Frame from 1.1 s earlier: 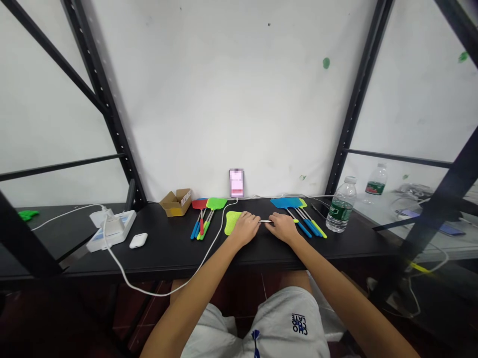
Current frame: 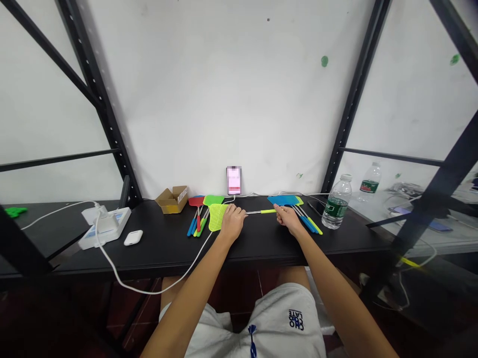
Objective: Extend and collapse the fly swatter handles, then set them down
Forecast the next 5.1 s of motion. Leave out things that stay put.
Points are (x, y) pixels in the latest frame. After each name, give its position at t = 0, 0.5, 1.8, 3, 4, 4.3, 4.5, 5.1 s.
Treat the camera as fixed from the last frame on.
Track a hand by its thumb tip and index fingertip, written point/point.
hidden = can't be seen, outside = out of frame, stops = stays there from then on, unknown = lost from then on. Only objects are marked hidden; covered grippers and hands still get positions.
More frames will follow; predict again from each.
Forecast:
yellow-green fly swatter head: (217, 217) (214, 215) (218, 204) (256, 194) (267, 200) (269, 200) (269, 200) (260, 205)
telescopic metal rod of yellow-green swatter: (253, 213) (254, 211) (248, 218) (243, 219) (252, 218) (253, 217) (253, 217) (239, 238)
yellow-green handle grip: (269, 212) (274, 209) (259, 226) (277, 218) stops
left hand: (247, 214)/(246, 217) (242, 213)/(242, 215) (236, 214)/(245, 213) (249, 216)/(245, 223) (257, 221)/(249, 226) (257, 221)/(249, 227) (257, 220)/(249, 227) (253, 220)/(251, 226)
right hand: (274, 204)/(281, 214) (278, 204)/(282, 208) (254, 223)/(259, 226) (253, 208)/(252, 220) (258, 204)/(256, 212) (259, 204)/(257, 212) (259, 204)/(258, 212) (252, 211)/(255, 220)

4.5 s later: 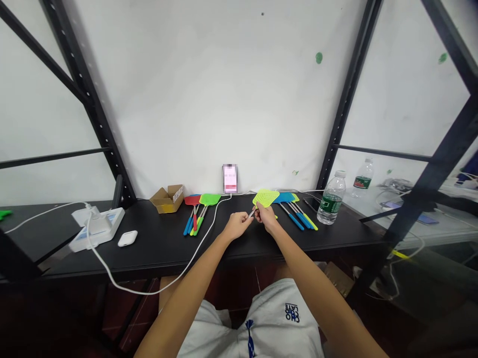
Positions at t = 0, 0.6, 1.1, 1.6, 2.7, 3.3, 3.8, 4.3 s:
yellow-green fly swatter head: (266, 198) (257, 203) (256, 202) (258, 201) (242, 212) stops
telescopic metal rod of yellow-green swatter: (250, 215) (237, 236) (236, 236) (234, 230) (239, 235) (252, 210) (249, 213) (248, 213)
left hand: (254, 218)/(246, 225) (250, 218)/(248, 224) (251, 216)/(246, 222) (241, 211)/(240, 218) (250, 221)/(248, 226) (244, 217)/(244, 218) stops
right hand: (256, 202)/(255, 209) (248, 209)/(252, 218) (247, 208)/(249, 219) (249, 208)/(253, 217) (248, 212)/(251, 219) (263, 202)/(262, 211) (260, 204)/(262, 214) (259, 204)/(262, 215)

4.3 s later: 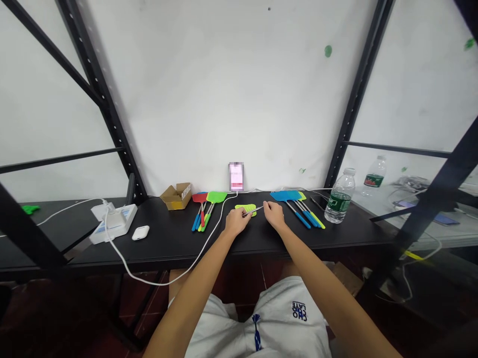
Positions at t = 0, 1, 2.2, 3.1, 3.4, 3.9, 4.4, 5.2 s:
telescopic metal rod of yellow-green swatter: (254, 211) (253, 209) (249, 205) (248, 204) (243, 200) (239, 206) (234, 216) (231, 222)
yellow-green handle grip: (280, 212) (280, 212) (280, 212) (280, 212) (273, 208) (260, 208) (267, 222) (265, 227)
left hand: (252, 214)/(247, 218) (249, 211)/(245, 217) (244, 212)/(245, 215) (245, 211)/(243, 217) (243, 205)/(240, 215) (243, 202)/(244, 208) (240, 215)/(240, 216) (237, 220)/(242, 222)

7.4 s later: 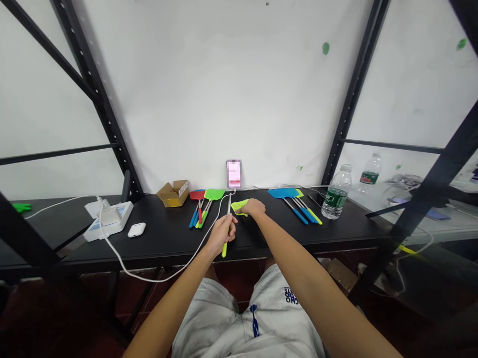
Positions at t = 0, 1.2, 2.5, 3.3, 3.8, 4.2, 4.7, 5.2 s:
yellow-green fly swatter head: (240, 207) (277, 198) (274, 200) (272, 199) (277, 201) (291, 195) (290, 196) (294, 200)
telescopic metal rod of yellow-green swatter: (229, 208) (253, 217) (252, 222) (251, 221) (253, 221) (261, 218) (261, 219) (257, 214)
yellow-green handle grip: (225, 248) (226, 254) (224, 256) (223, 255) (221, 256) (222, 256) (223, 255) (228, 228)
left hand: (233, 214)/(236, 222) (250, 228)/(253, 225) (251, 230)/(254, 227) (250, 229)/(253, 228) (249, 230)/(252, 234) (250, 232)/(253, 236) (251, 235)/(252, 236) (235, 227)/(238, 225)
right hand: (236, 212)/(248, 206) (270, 205)/(269, 208) (268, 209)/(269, 214) (261, 211)/(257, 216) (261, 211)/(258, 217) (274, 204)/(272, 208) (275, 204)/(274, 208) (283, 201)/(284, 204)

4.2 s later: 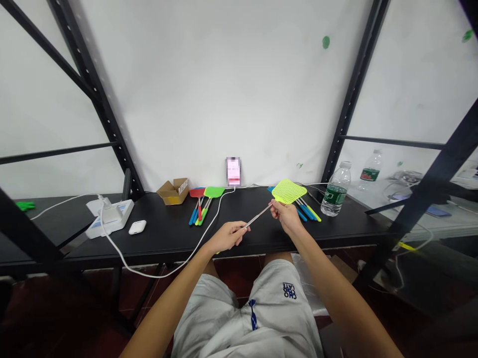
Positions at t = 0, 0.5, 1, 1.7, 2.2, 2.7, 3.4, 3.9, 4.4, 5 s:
yellow-green fly swatter head: (288, 192) (288, 193) (292, 196) (281, 200) (269, 191) (257, 194) (256, 189) (251, 190) stops
telescopic metal rod of yellow-green swatter: (258, 215) (258, 216) (254, 211) (250, 214) (243, 208) (250, 201) (257, 198) stops
yellow-green handle grip: (220, 252) (220, 251) (225, 224) (228, 224) (228, 220) (245, 218) (264, 217) (260, 214) stops
blue fly swatter head: (285, 189) (285, 189) (285, 189) (285, 189) (285, 189) (285, 189) (297, 187) (250, 175) (242, 183) (266, 196)
telescopic metal handle of blue swatter: (300, 213) (300, 213) (300, 213) (300, 213) (300, 213) (295, 205) (302, 201) (271, 196) (233, 223) (237, 235)
left hand: (248, 229)/(250, 232) (248, 231)/(250, 233) (233, 223)/(236, 222) (233, 223)/(237, 223) (231, 220)/(233, 221) (246, 211)/(244, 210) (265, 208)/(262, 204) (260, 206)/(259, 215) (235, 217)/(236, 223) (248, 225)/(248, 232)
right hand: (271, 201)/(269, 205) (273, 200)/(272, 204) (280, 198)/(282, 201) (267, 203)/(270, 206) (268, 203)/(268, 207) (295, 212)/(298, 209) (297, 206)/(300, 208) (267, 205)/(265, 209) (243, 221)/(244, 231) (254, 209)/(249, 215)

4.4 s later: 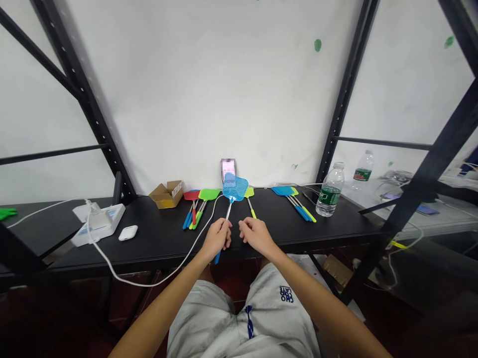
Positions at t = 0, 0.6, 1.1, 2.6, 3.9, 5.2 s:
blue fly swatter head: (235, 188) (260, 200) (260, 206) (246, 218) (226, 222) (226, 222)
telescopic metal handle of blue swatter: (223, 232) (229, 243) (223, 249) (212, 257) (245, 226) (266, 211)
left hand: (229, 222)/(230, 228) (243, 230)/(242, 237) (240, 231)/(241, 240) (230, 222)/(229, 231) (236, 238)/(235, 245) (226, 227)/(224, 229)
right hand: (238, 225)/(239, 236) (249, 213)/(243, 220) (248, 214)/(247, 219) (246, 224)/(253, 227) (260, 203)/(267, 216) (269, 203)/(270, 214)

